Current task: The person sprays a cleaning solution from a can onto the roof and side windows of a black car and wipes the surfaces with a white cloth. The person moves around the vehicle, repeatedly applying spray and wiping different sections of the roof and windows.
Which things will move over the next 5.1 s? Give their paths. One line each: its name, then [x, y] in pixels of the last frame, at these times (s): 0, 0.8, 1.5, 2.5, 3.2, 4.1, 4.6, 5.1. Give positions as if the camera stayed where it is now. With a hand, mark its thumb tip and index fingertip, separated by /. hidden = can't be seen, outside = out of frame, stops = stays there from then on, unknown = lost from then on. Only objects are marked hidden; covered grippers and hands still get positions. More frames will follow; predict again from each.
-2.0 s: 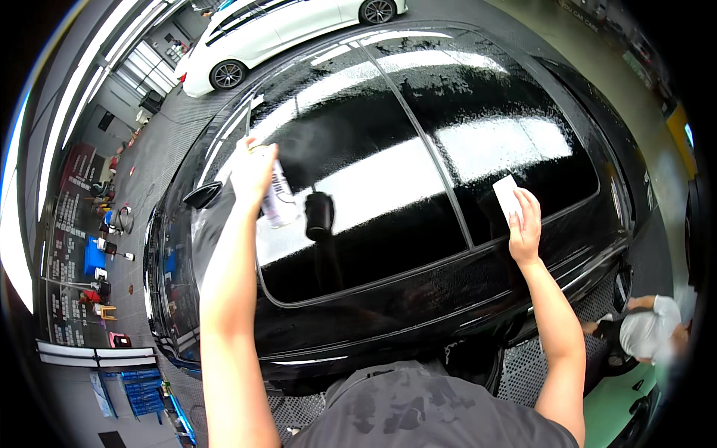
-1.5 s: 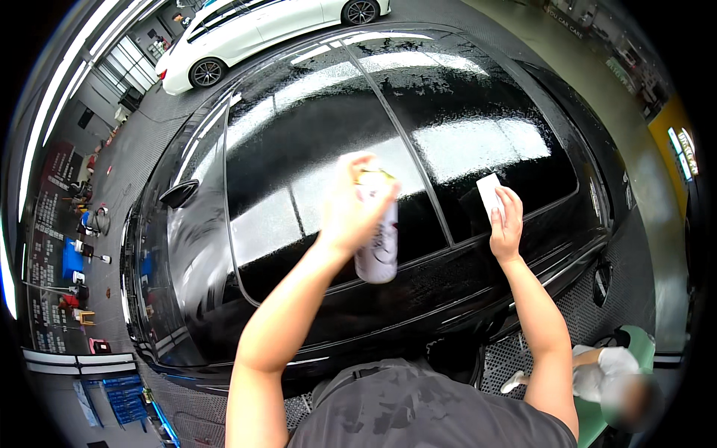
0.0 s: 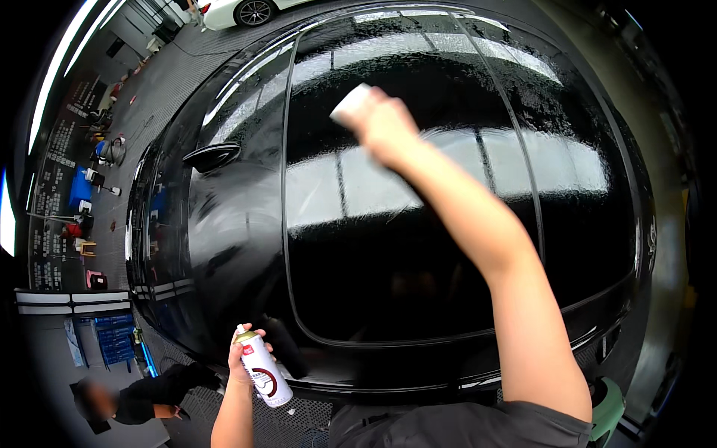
white wiping pad: [352, 105] [292, 169] [313, 184] [399, 117] [396, 150] [481, 76] [306, 121] [294, 264]
right hand: [386, 119]/[372, 103] [309, 162]/[298, 165] [335, 173]/[320, 172] [411, 129]/[398, 127] [417, 154]/[400, 144] [475, 86]/[463, 75] [328, 138]/[311, 137] [318, 248]/[296, 247]

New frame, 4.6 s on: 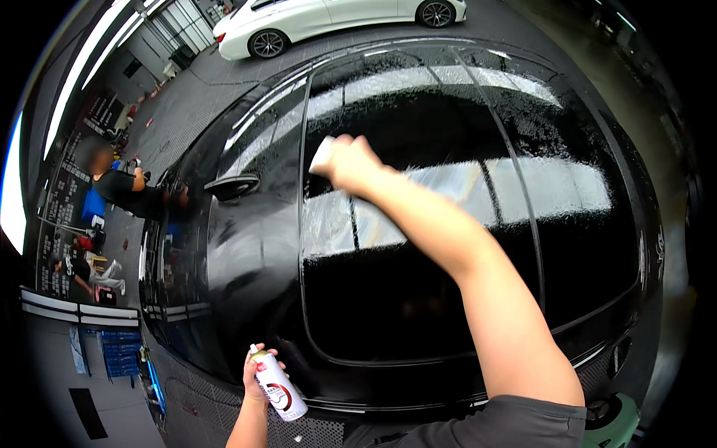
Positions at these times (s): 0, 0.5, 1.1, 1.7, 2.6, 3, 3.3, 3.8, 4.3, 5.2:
white wiping pad: [325, 156] [311, 287] [337, 229] [487, 294] [376, 315] [328, 278] [406, 175] [428, 259] [477, 161] [500, 207]
right hand: [345, 172]/[330, 171] [334, 273]/[314, 271] [346, 251]/[332, 241] [465, 319]/[459, 304] [390, 321]/[378, 306] [340, 279]/[335, 273] [405, 200]/[395, 190] [445, 261]/[425, 251] [472, 192]/[458, 178] [507, 222]/[498, 203]

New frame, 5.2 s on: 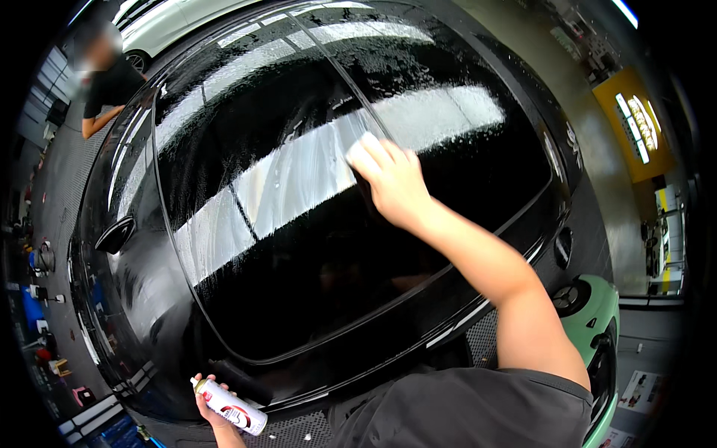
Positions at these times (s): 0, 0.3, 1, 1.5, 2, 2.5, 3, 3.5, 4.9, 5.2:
white wiping pad: [362, 152] [359, 121] [389, 144] [322, 309] [308, 285] [360, 150] [307, 122] [222, 179] [195, 145] [208, 260]
right hand: [375, 165]/[358, 149] [373, 147]/[357, 132] [399, 168]/[385, 153] [349, 325]/[337, 315] [329, 295]/[317, 285] [342, 190]/[330, 182] [307, 146]/[297, 140] [238, 179]/[220, 176] [204, 176]/[192, 176] [233, 257]/[213, 263]

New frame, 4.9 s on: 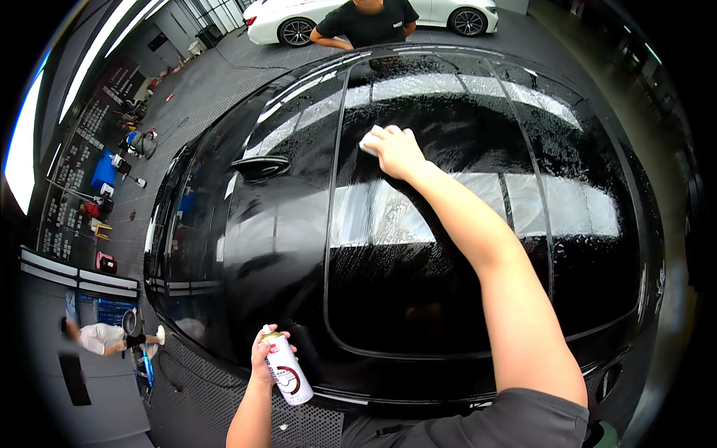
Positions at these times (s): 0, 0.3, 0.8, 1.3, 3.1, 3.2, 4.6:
white aerosol spray can: [287, 367] [285, 372] [281, 373] [270, 367] [499, 280] [513, 275] [584, 253]
white wiping pad: [372, 141] [347, 243] [470, 195] [461, 124] [614, 284] [612, 284] [622, 282]
left hand: [265, 346]/[274, 329] [261, 345]/[270, 329] [258, 346]/[266, 330] [249, 335]/[260, 321] [516, 253]/[511, 219] [542, 247]/[535, 214] [614, 221]/[599, 193]
right hand: [370, 171]/[357, 166] [370, 252]/[350, 248] [464, 221]/[451, 211] [460, 147]/[451, 137] [601, 289]/[606, 274] [604, 291]/[611, 276] [621, 288]/[628, 276]

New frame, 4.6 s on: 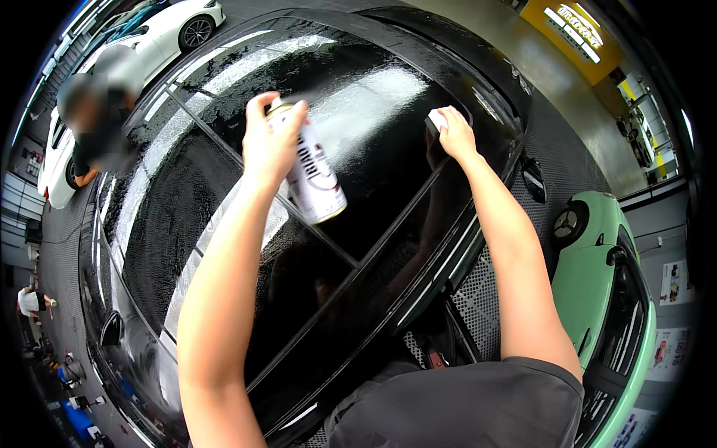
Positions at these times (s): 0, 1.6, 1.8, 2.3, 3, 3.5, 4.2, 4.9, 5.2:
white aerosol spray can: [307, 162] [216, 340] [214, 339] [216, 335] [216, 332] [210, 339] stops
white wiping pad: [438, 120] [252, 138] [229, 132] [293, 75] [310, 117] [313, 222] [368, 175] [388, 84] [360, 79]
left hand: [303, 107]/[278, 100] [191, 309]/[196, 295] [189, 311]/[195, 296] [194, 306]/[197, 289] [192, 299]/[197, 284] [182, 306]/[188, 289] [183, 311]/[189, 295] [186, 307]/[192, 292] [187, 312]/[193, 298]
right hand: [441, 125]/[439, 109] [262, 136]/[255, 139] [237, 139]/[227, 143] [290, 85]/[281, 83] [311, 129]/[303, 126] [321, 242]/[311, 229] [369, 202]/[366, 190] [383, 89]/[383, 89] [356, 79]/[353, 78]

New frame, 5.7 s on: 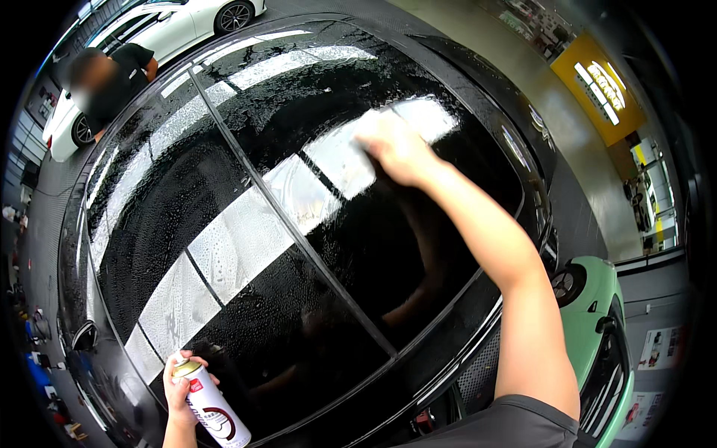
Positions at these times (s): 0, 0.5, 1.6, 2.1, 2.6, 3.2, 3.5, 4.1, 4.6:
white aerosol spray can: [212, 405] [207, 404] [200, 386] [203, 394] [201, 394] [204, 390] [201, 393] [198, 392] [195, 394]
white wiping pad: [367, 130] [329, 106] [457, 170] [424, 250] [484, 218] [508, 203] [407, 289] [502, 188] [430, 140]
left hand: [184, 380]/[187, 353] [181, 379]/[186, 353] [190, 371]/[187, 349] [189, 370]/[190, 355] [166, 359]/[171, 337] [173, 355]/[178, 332] [167, 359]/[172, 337] [174, 366]/[178, 345] [184, 379]/[188, 365]
right hand: [368, 140]/[366, 137] [336, 115]/[320, 113] [438, 195]/[439, 178] [411, 304]/[411, 263] [465, 247]/[479, 223] [489, 216]/[500, 202] [394, 343]/[399, 306] [491, 198]/[497, 186] [438, 148]/[426, 140]

